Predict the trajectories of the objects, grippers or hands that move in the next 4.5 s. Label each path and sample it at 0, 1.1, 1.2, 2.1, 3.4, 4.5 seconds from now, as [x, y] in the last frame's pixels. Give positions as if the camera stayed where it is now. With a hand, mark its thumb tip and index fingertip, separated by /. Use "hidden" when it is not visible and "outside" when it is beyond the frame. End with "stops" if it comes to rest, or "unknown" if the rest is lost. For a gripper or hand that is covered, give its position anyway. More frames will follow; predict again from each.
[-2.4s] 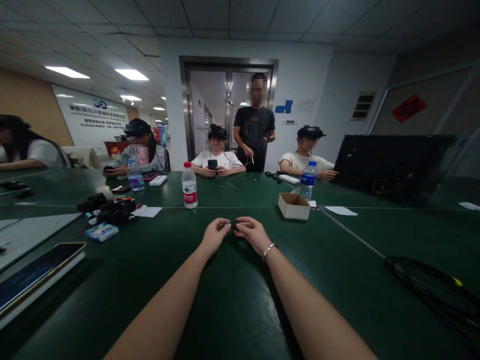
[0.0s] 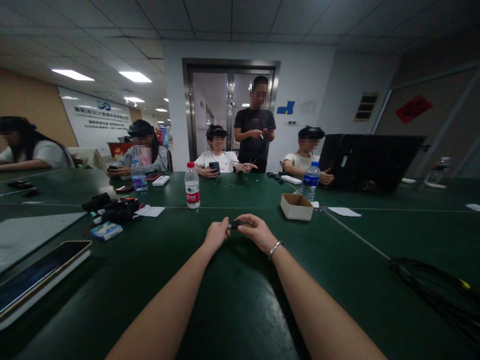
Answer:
left hand: [228, 216]/[228, 234] [229, 218]/[229, 235] [232, 220]/[231, 234] [234, 223]/[233, 221] stops

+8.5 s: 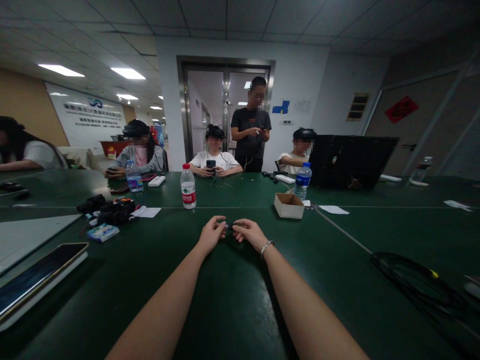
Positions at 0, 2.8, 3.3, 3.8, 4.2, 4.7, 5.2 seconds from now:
small black adapter with metal tip: [229, 229] [283, 272] [241, 236] [239, 225] [236, 228] [231, 225] [229, 226]
right hand: [231, 227]/[233, 224] [276, 279]/[273, 273] [236, 242]/[237, 235] [233, 230]/[234, 225] [236, 233]/[232, 227] [230, 230]/[230, 226] [232, 227]/[232, 220]

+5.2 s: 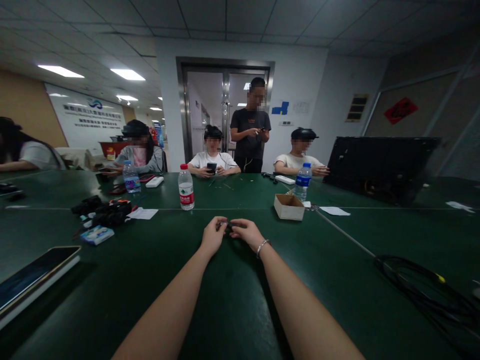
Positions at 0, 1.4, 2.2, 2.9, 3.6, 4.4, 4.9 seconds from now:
right hand: [231, 229]/[231, 222] [234, 225]/[234, 219] [234, 221]/[234, 223] [231, 226]/[232, 219] [233, 218]/[234, 225] stops

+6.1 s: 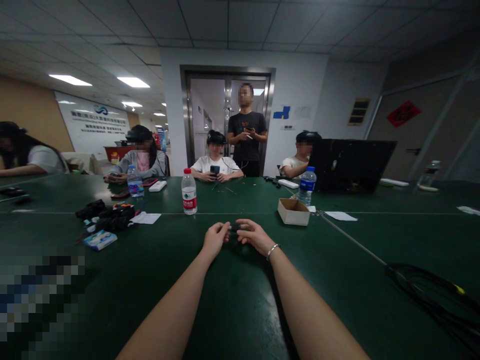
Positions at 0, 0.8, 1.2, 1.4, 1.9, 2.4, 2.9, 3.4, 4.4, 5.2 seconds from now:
small black adapter with metal tip: [233, 231] [233, 228] [232, 227] [233, 228] [232, 227] [233, 228] [232, 228] [233, 228] [235, 229] [249, 264]
left hand: [230, 223]/[230, 230] [228, 223]/[228, 229] [229, 222]/[228, 228] [229, 222]/[228, 228] [229, 223]/[229, 228] [229, 223]/[228, 228] [229, 224]/[229, 228] [229, 224]/[229, 229] [233, 227]/[231, 228] [252, 270]/[250, 266]
right hand: [237, 232]/[237, 223] [236, 228]/[236, 224] [235, 230]/[235, 222] [237, 225]/[235, 225] [235, 228]/[234, 223] [236, 225]/[235, 224] [237, 227]/[235, 223] [237, 230]/[236, 222] [236, 236]/[237, 227] [247, 277]/[252, 270]

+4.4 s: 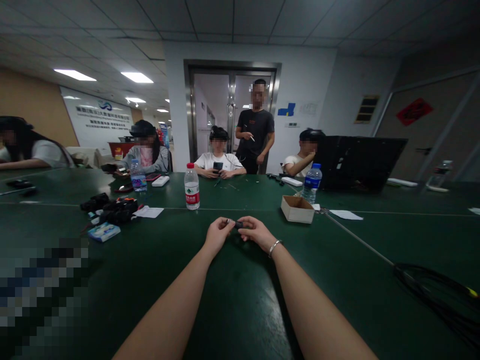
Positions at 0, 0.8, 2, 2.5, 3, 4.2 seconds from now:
small black adapter with metal tip: [238, 225] [251, 259] hidden hidden [165, 284] [236, 226]
left hand: [235, 222]/[233, 223] [255, 266]/[253, 262] outside/[156, 303] unknown
right hand: [238, 232]/[239, 222] [249, 272]/[254, 265] unknown

